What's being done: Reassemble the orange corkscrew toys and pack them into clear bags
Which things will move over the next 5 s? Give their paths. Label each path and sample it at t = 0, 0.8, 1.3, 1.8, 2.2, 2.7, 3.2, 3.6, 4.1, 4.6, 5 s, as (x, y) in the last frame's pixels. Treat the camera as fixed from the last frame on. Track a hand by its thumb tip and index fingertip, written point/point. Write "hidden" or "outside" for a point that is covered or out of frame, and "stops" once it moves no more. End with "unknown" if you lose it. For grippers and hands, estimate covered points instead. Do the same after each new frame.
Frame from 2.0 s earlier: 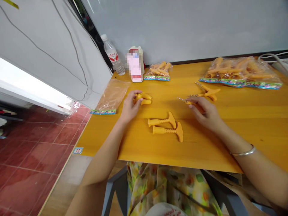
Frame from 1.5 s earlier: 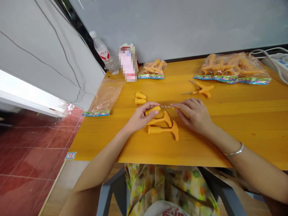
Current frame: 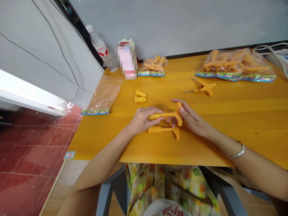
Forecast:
orange corkscrew with cap: (166, 120) (166, 120) (166, 120) (158, 126) (156, 131) stops
orange T-handle corkscrew: (172, 115) (169, 113) (167, 108) (160, 109) (163, 116) stops
orange T-handle corkscrew: (203, 85) (203, 85) (203, 85) (203, 85) (204, 83) (207, 82) (183, 99) (185, 98) (178, 106) (177, 106) (175, 111)
orange corkscrew cap: (156, 116) (155, 115) (154, 111) (147, 111) (149, 120) stops
orange corkscrew cap: (140, 100) (140, 100) (140, 100) (140, 100) (140, 100) (143, 101) (151, 102) (150, 101) (157, 108) (157, 109) (154, 115)
left hand: (164, 118)/(164, 114) (161, 116)/(161, 112) (159, 113)/(160, 107) (154, 111)/(151, 111) (154, 109)/(152, 109) (142, 105)/(142, 99) (150, 106)/(151, 100) (150, 105)/(149, 98) (158, 111)/(158, 104) (159, 113)/(158, 107) (162, 118)/(162, 113)
right hand: (180, 109)/(171, 101) (176, 114)/(172, 110) (173, 114)/(169, 118) (167, 130)/(162, 127) (200, 92)/(197, 85) (207, 85)/(204, 84) (185, 100)/(183, 99) (187, 100)/(186, 99) (179, 105)/(177, 103) (179, 109)/(179, 107) (175, 112)/(175, 109)

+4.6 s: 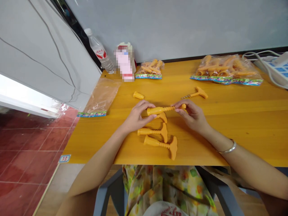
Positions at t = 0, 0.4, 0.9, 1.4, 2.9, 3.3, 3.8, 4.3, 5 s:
orange T-handle corkscrew: (173, 108) (171, 113) (165, 111) (167, 113) (154, 107) stops
orange corkscrew cap: (154, 111) (152, 116) (149, 114) (150, 115) (146, 110) stops
left hand: (156, 115)/(155, 109) (159, 119)/(159, 115) (157, 115)/(157, 112) (158, 116)/(158, 113) (148, 105)/(147, 112) (148, 105)/(146, 112) (148, 106)/(147, 110) (147, 105)/(147, 110) (146, 104)/(146, 109)
right hand: (176, 110)/(175, 109) (171, 113)/(171, 111) (174, 108)/(169, 99) (171, 110)/(174, 121) unknown

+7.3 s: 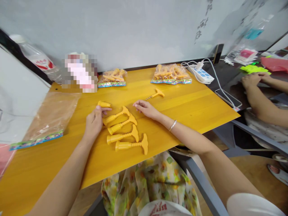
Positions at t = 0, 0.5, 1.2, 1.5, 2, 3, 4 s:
orange T-handle corkscrew: (157, 94) (157, 94) (152, 95) (143, 96) (133, 104) (132, 107) (132, 111)
orange corkscrew cap: (104, 104) (104, 104) (104, 104) (107, 104) (117, 108) (119, 113) (122, 115)
left hand: (98, 106)/(110, 110) (98, 106)/(110, 110) (98, 103)/(99, 98) (108, 106)/(108, 100) (120, 111)/(120, 104) (126, 113)/(125, 110) (127, 115)/(125, 112)
right hand: (133, 106)/(134, 107) (133, 106)/(134, 107) (154, 96)/(150, 94) (146, 98)/(144, 96) (136, 105)/(133, 103) (137, 107)/(132, 103) (131, 110)/(137, 117)

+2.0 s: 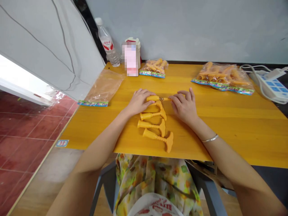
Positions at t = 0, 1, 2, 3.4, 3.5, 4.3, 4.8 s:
orange corkscrew with cap: (160, 139) (160, 139) (160, 139) (160, 139) (160, 139) (164, 117) (171, 113)
orange corkscrew with cap: (153, 126) (153, 126) (153, 126) (153, 126) (153, 126) (159, 109) (164, 104)
orange T-handle corkscrew: (158, 114) (158, 114) (158, 114) (158, 114) (158, 114) (165, 101) (169, 96)
orange T-handle corkscrew: (156, 104) (156, 104) (156, 104) (156, 104) (156, 104) (162, 94) (163, 91)
orange T-handle corkscrew: (169, 99) (169, 102) (168, 106) (148, 92) (148, 92) (162, 87) (162, 85)
orange corkscrew cap: (146, 116) (146, 116) (146, 116) (146, 116) (146, 116) (155, 102) (159, 98)
orange corkscrew cap: (153, 98) (154, 104) (157, 106) (140, 95) (140, 95) (148, 89) (153, 86)
left hand: (155, 102)/(156, 96) (161, 106)/(160, 103) (162, 108)/(159, 104) (140, 88)/(140, 85) (142, 90)/(141, 86) (160, 89)/(160, 91) (127, 82)/(121, 74)
right hand: (172, 101)/(169, 98) (176, 104)/(171, 98) (169, 105)/(170, 114) (169, 106)/(167, 106) (167, 110)/(165, 105) (164, 119)/(158, 111) (181, 98)/(180, 89)

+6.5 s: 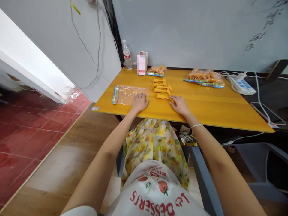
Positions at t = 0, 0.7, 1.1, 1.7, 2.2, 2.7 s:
orange corkscrew with cap: (165, 97) (165, 97) (163, 99) (158, 99) (146, 99) (132, 98)
clear plastic bag with colorful header: (130, 95) (130, 95) (134, 95) (136, 94) (141, 91) (139, 93)
left hand: (149, 100)/(146, 95) (148, 99)/(147, 96) (148, 98)/(149, 95) (146, 96)/(150, 92) (152, 101)/(157, 96) (152, 102)/(156, 96)
right hand: (170, 102)/(169, 98) (170, 102)/(169, 97) (166, 105)/(164, 101) (168, 94)/(163, 100) (151, 95)/(154, 100) (148, 99)/(149, 100)

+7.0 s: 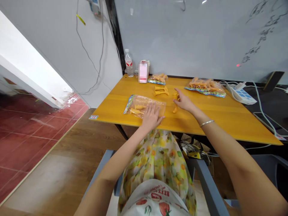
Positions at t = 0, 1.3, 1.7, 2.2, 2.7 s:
orange T-handle corkscrew: (176, 106) (167, 114) (163, 111) hidden hidden
orange corkscrew cap: (176, 96) (178, 112) (173, 111) (165, 114) hidden
left hand: (164, 117)/(160, 108) (159, 114)/(160, 114) (157, 109)/(159, 108) (161, 111)/(164, 109) (157, 112)/(156, 107)
right hand: (174, 100)/(175, 89) (177, 112)/(179, 110) (172, 111)/(176, 109) (160, 112)/(161, 110) (150, 110)/(149, 105)

